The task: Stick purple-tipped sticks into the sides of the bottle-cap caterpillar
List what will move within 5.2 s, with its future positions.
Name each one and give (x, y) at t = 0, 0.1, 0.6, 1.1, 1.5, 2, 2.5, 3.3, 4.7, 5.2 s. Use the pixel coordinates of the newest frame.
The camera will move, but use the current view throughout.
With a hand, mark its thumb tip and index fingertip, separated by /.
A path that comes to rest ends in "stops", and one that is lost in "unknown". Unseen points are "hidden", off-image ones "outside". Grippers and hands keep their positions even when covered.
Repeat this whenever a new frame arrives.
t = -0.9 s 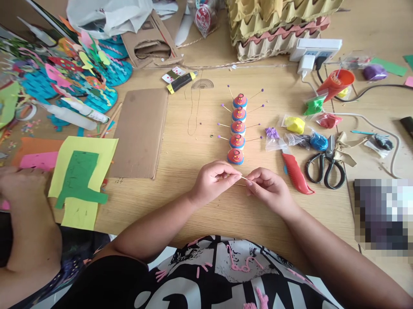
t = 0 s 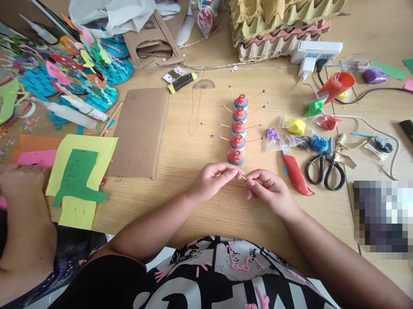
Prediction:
purple-tipped wooden stick: (243, 177) (243, 176) (243, 180) (242, 179) (244, 177) (243, 180) (239, 177) (222, 153) stops
left hand: (239, 170)/(242, 173) (240, 172)/(243, 172) (241, 176)/(241, 177) (239, 176)/(239, 179) (244, 180)/(243, 174) (246, 182)/(244, 182) (242, 176)/(240, 178) (222, 151)/(222, 151) (223, 153)/(218, 156) (223, 154)/(220, 157)
right hand: (247, 181)/(246, 184) (248, 180)/(246, 183) (245, 182)/(245, 185) (244, 183)/(245, 186) (247, 181)/(247, 184) (244, 183)/(247, 186) (246, 182)/(246, 184) (235, 164)/(239, 149) (234, 163)/(235, 148) (234, 163)/(235, 149)

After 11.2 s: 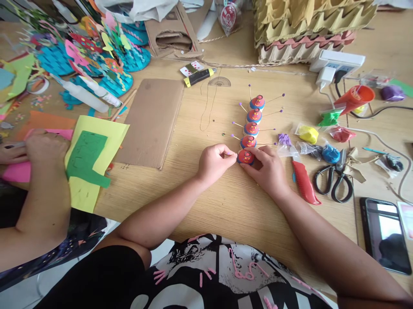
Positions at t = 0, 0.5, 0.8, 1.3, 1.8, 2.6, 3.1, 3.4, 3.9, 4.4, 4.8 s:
purple-tipped wooden stick: (234, 155) (235, 156) (234, 156) (235, 155) (235, 157) (234, 156) (232, 154) (232, 153) (232, 153) (233, 151) (238, 140)
left hand: (235, 155)/(231, 159) (235, 156)/(231, 158) (234, 155)/(230, 158) (235, 156)/(231, 158) (235, 156)/(232, 159) (234, 156)/(230, 159) (234, 154)/(231, 157) (235, 154)/(232, 156) (235, 157)/(234, 154) (231, 159)/(230, 145) (227, 159)/(225, 151)
right hand: (242, 163)/(244, 150) (242, 162)/(244, 150) (243, 163)/(244, 150) (243, 163)/(243, 150) (242, 162)/(243, 150) (243, 162)/(243, 151) (243, 162)/(244, 151) (243, 162)/(244, 150) (242, 164)/(245, 148) (245, 163)/(251, 153) (247, 160)/(259, 164)

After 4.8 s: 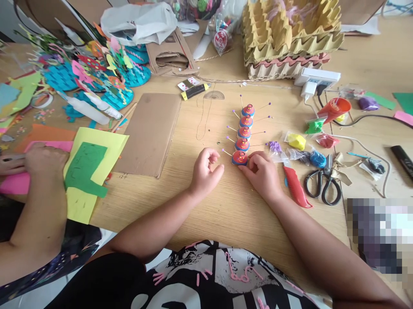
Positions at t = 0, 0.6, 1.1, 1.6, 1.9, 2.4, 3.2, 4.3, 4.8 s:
thin plain wooden stick: hidden hidden hidden hidden (241, 193) (244, 179) (243, 174) hidden hidden
small clear bag of purple clay: (275, 149) (275, 149) (275, 149) (275, 149) (275, 149) (275, 149) (275, 149) (273, 150) (265, 164)
left hand: (221, 166)/(220, 158) (232, 174)/(235, 167) (232, 170)/(234, 163) (239, 176)/(239, 177) (238, 176)/(241, 172) (242, 182)/(243, 180) (238, 175)/(238, 176) (241, 182)/(243, 179) (244, 185)/(247, 181)
right hand: (241, 166)/(252, 170) (247, 166)/(243, 166) (248, 164)/(243, 160) (284, 159)/(281, 153) (274, 176)/(270, 174) (247, 185)/(245, 187) (243, 170)/(248, 176) (275, 161)/(274, 157) (269, 171)/(270, 178)

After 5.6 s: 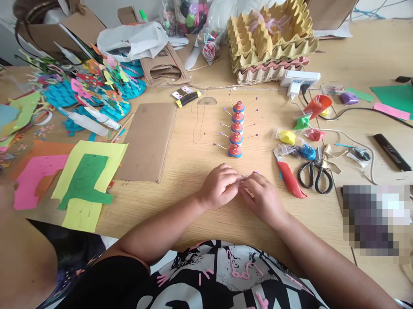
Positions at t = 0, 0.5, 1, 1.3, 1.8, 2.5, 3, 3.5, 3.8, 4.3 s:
small clear bag of purple clay: (249, 177) (250, 175) (249, 172) (250, 177) (244, 181) (247, 176) (244, 183) (243, 182) (243, 180) (245, 175)
left hand: (241, 182)/(246, 183) (238, 181)/(247, 179) (235, 178)/(243, 175) (239, 183)/(245, 182) (235, 179)/(235, 169) (239, 178)/(244, 176) (246, 188)/(245, 183) (245, 185)/(241, 184) (241, 181)/(241, 180) (237, 173)/(239, 171)
right hand: (241, 186)/(242, 191) (242, 187)/(242, 190) (249, 184)/(249, 190) (242, 191)/(243, 194) (242, 187)/(240, 173) (251, 177)/(256, 173) (247, 183)/(254, 186) (244, 184)/(246, 182) (248, 180)/(249, 181) (253, 174)/(254, 176)

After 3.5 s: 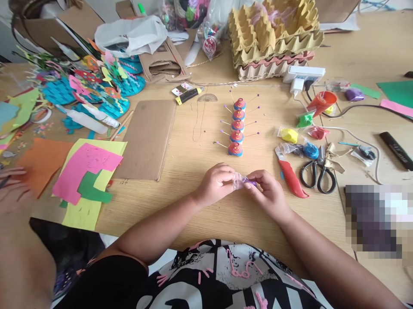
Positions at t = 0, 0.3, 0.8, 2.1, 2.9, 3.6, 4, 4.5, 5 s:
thin plain wooden stick: hidden hidden hidden hidden hidden (234, 178) (234, 178) (234, 178) (248, 174)
small clear bag of purple clay: (243, 181) (243, 180) (246, 174) (247, 178) (252, 185) (265, 164) (271, 158) stops
left hand: (245, 185)/(241, 183) (242, 180)/(241, 179) (237, 172)/(240, 171) (241, 179)/(245, 176) (244, 183)/(243, 184) (232, 164)/(235, 164) (233, 165)/(233, 166) (229, 161)/(232, 167) (242, 175)/(240, 177)
right hand: (245, 184)/(247, 181) (248, 179)/(250, 180) (254, 174)/(255, 175) (248, 180)/(250, 175) (247, 184)/(252, 179) (269, 162)/(267, 158) (244, 178)/(242, 177) (246, 177)/(243, 180) (252, 175)/(252, 175)

